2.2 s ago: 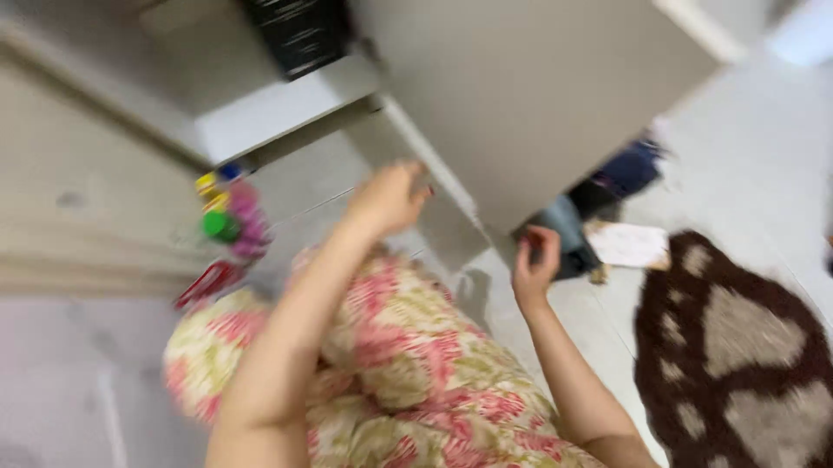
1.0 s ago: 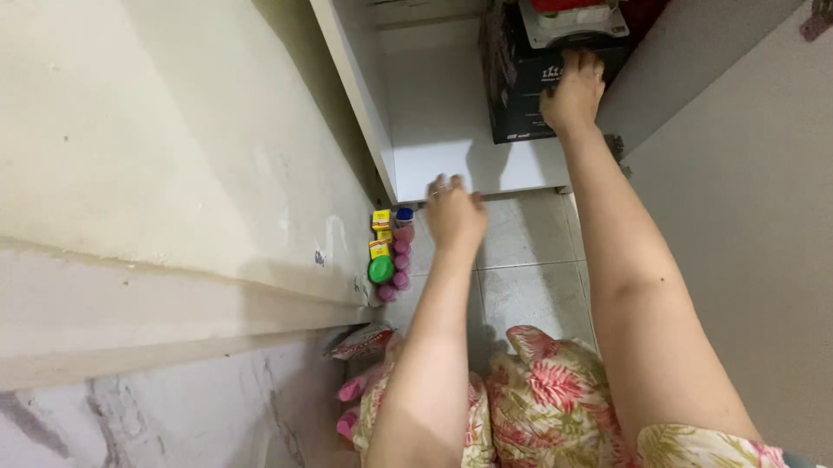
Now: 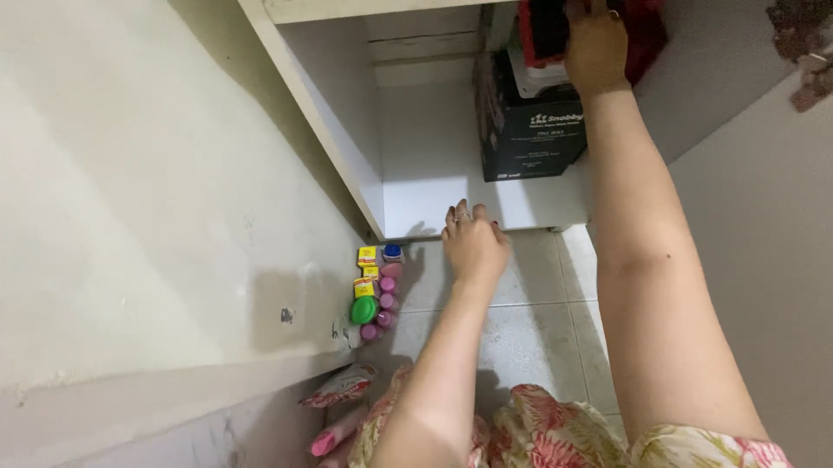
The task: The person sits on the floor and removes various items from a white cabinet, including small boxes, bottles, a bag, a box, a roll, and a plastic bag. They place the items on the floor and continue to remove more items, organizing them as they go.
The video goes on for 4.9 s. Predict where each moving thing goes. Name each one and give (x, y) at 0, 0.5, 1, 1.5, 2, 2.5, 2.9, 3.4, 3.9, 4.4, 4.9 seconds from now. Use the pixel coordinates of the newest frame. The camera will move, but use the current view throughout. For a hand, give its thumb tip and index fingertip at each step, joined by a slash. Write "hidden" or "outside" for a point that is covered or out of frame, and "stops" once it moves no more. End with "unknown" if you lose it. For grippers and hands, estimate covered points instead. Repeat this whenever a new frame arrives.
red scrub pad with black handle: (547, 31) (620, 349) outside outside outside stops
green bath mitt: hidden hidden hidden hidden hidden hidden (560, 35) (560, 35) (550, 33) (544, 105) (570, 340)
white DIY blister package: (540, 78) (540, 78) (540, 78) (540, 78) (540, 78) (540, 78) (540, 78) (555, 70) (570, 69) (609, 173) (686, 374)
left hand: (490, 228)/(477, 208) (525, 254)/(520, 232) outside outside outside/(686, 443) (512, 287)/(489, 245) (521, 258)/(497, 226) (519, 254)/(497, 223) (514, 253)/(492, 223) (497, 211)/(508, 213) (552, 287)/(572, 283)
right hand: (582, 38)/(574, 6) (629, 346)/(632, 338) outside outside (609, 463)/(606, 460) (539, 222)/(551, 194) (549, 124)/(547, 80) (539, 100)/(533, 93) (518, 101)/(507, 64) (555, 164)/(558, 143) (574, 424)/(589, 427)

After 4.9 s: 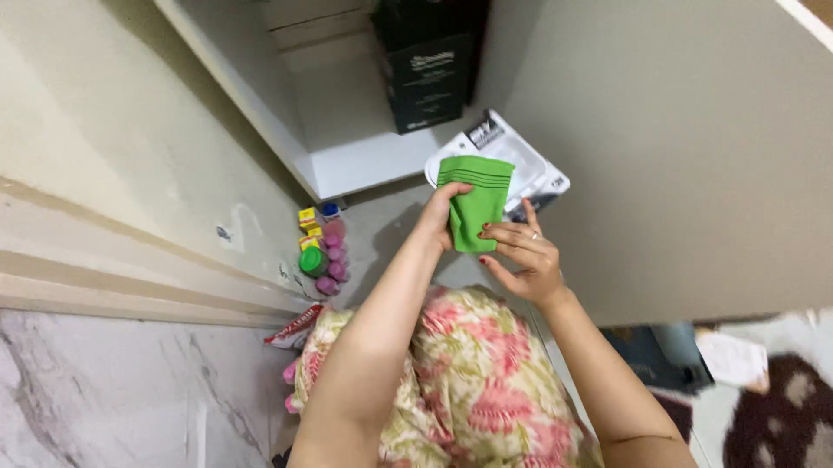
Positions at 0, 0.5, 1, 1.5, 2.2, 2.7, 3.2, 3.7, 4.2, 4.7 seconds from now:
green bath mitt: (476, 202) (600, 367) outside (681, 437) outside (718, 407) stops
white DIY blister package: (517, 164) (730, 388) outside (712, 420) (728, 457) stops
left hand: (469, 184)/(486, 184) (591, 350)/(589, 331) (702, 393)/(673, 355) (651, 380)/(644, 370) (655, 380)/(652, 372) (663, 386)/(659, 378) (681, 385)/(678, 368) (450, 191)/(445, 184) (393, 130)/(365, 115) (378, 48)/(363, 43)
right hand: (487, 253)/(496, 251) (646, 391)/(657, 351) outside (695, 446)/(699, 462) outside (696, 445)/(719, 451) (633, 409)/(641, 405) (539, 257)/(534, 252) (468, 63)/(466, 44) (438, 38)/(436, 11)

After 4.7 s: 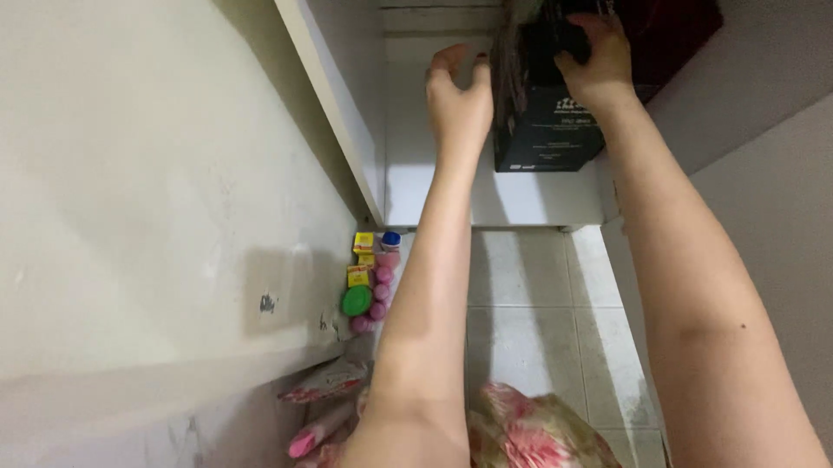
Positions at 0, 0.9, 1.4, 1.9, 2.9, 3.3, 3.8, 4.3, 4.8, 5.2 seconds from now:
clear DAUKY zip bag with toiletries: (573, 23) (675, 293) outside (715, 447) (544, 322) (541, 341) (499, 313) (493, 313) (472, 337) (473, 328)
left hand: (482, 61)/(462, 47) (612, 187)/(567, 151) outside/(668, 437) (596, 403)/(580, 368) (446, 270)/(457, 263) (481, 310)/(480, 286) (444, 281)/(446, 280) (464, 291)/(458, 287) (465, 320)/(468, 320) (467, 322)/(473, 322)
right hand: (562, 56)/(572, 17) (746, 346)/(763, 332) outside outside (569, 279)/(562, 284) (563, 293)/(559, 297) (553, 319)/(549, 313) (512, 322)/(515, 322) (472, 338)/(474, 336) (474, 333)/(475, 321)

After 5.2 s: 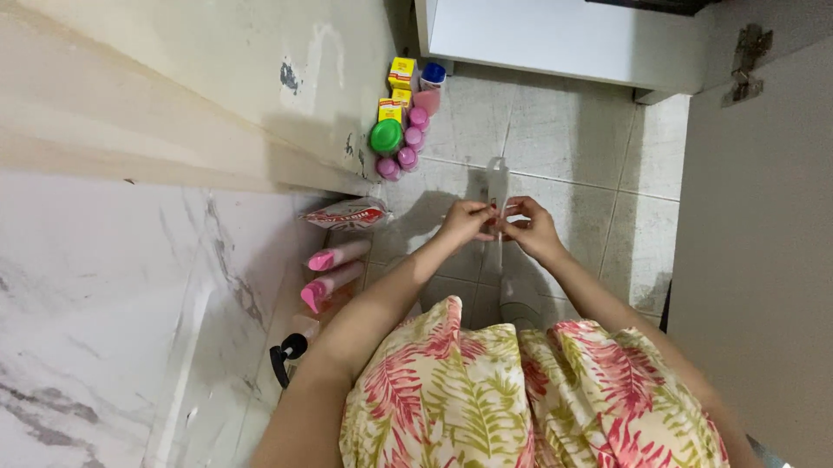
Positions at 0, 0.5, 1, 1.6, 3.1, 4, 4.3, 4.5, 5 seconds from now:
clear DAUKY zip bag with toiletries: (498, 214) (530, 194) (533, 195) (518, 200) (457, 217) (453, 219) (463, 219) (470, 232) (461, 212)
pale pink bottle with white cap: (426, 101) (426, 101) (426, 101) (426, 101) (412, 94) (463, 160) (468, 182) (445, 194) (463, 206)
left hand: (492, 208)/(497, 209) (490, 198)/(495, 192) (496, 203)/(500, 191) (478, 202)/(478, 194) (439, 202)/(446, 209) (433, 214)/(439, 207) (444, 207)/(449, 204) (451, 206)/(456, 206) (449, 205)/(454, 195)
right hand: (501, 219)/(505, 207) (569, 199)/(576, 176) (577, 187)/(584, 180) (574, 183)/(573, 185) (449, 124)/(424, 102) (495, 163)/(494, 160) (510, 187)/(501, 179) (466, 212)/(459, 187) (473, 220)/(481, 199)

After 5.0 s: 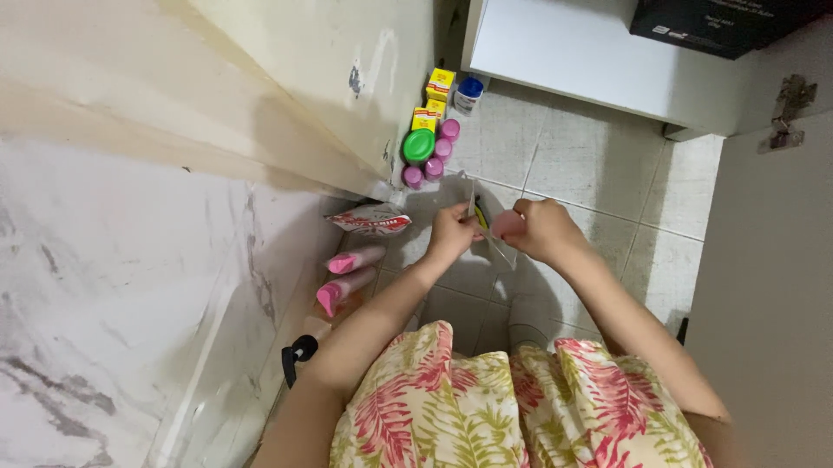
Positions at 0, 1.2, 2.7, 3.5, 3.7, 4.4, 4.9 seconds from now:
clear DAUKY zip bag with toiletries: (489, 226) (471, 213) (473, 208) (471, 208) (474, 204) (466, 201) (500, 206)
pale pink bottle with white cap: (506, 225) (460, 214) (460, 210) (460, 208) (458, 209) hidden hidden
white bottle with blue cap: (467, 94) (474, 101) (481, 129) (513, 173) (489, 199) (468, 211) (500, 210)
left hand: (479, 218)/(484, 208) (456, 219)/(454, 201) (458, 216)/(454, 198) (459, 207)/(462, 192) (461, 206)/(463, 190) (458, 204)/(450, 187) (483, 205)/(480, 183)
right hand: (506, 237)/(515, 218) (486, 121)/(485, 109) (487, 163)/(485, 143) (540, 170)/(545, 162) (491, 199)/(501, 188) (475, 246)/(484, 225) (522, 222)/(517, 220)

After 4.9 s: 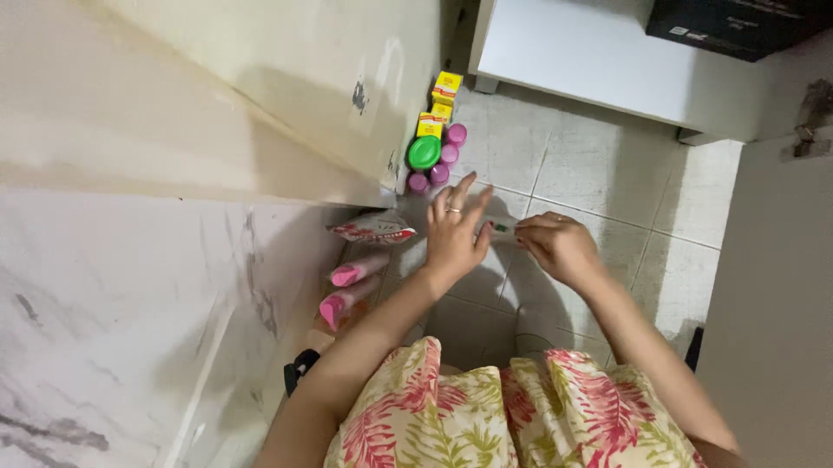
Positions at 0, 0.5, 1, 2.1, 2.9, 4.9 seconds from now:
clear DAUKY zip bag with toiletries: (501, 230) (652, 332) outside outside outside hidden
white bottle with blue cap: (502, 230) (643, 339) outside outside outside hidden
left hand: (487, 221)/(483, 198) (559, 250)/(557, 247) outside outside (730, 364)/(752, 310) outside
right hand: (529, 237)/(524, 234) (662, 282)/(673, 267) outside outside (677, 424)/(678, 421) outside

